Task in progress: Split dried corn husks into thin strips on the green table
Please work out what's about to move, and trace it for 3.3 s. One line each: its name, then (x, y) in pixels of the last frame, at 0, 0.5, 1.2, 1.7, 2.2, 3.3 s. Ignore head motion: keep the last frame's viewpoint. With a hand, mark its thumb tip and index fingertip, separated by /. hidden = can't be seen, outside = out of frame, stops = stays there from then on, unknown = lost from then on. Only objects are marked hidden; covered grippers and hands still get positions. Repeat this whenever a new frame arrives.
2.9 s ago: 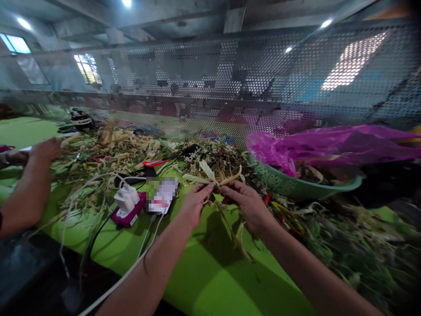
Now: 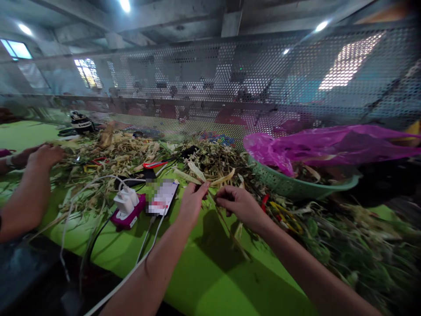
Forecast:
dried corn husk: (208, 183) (222, 187) (213, 187) (209, 184) (209, 181) (207, 185)
right hand: (214, 200)/(217, 200) (217, 198)/(214, 196) (225, 195)/(220, 193) (222, 192)/(220, 189) (225, 187)/(224, 186) (224, 201)/(207, 194)

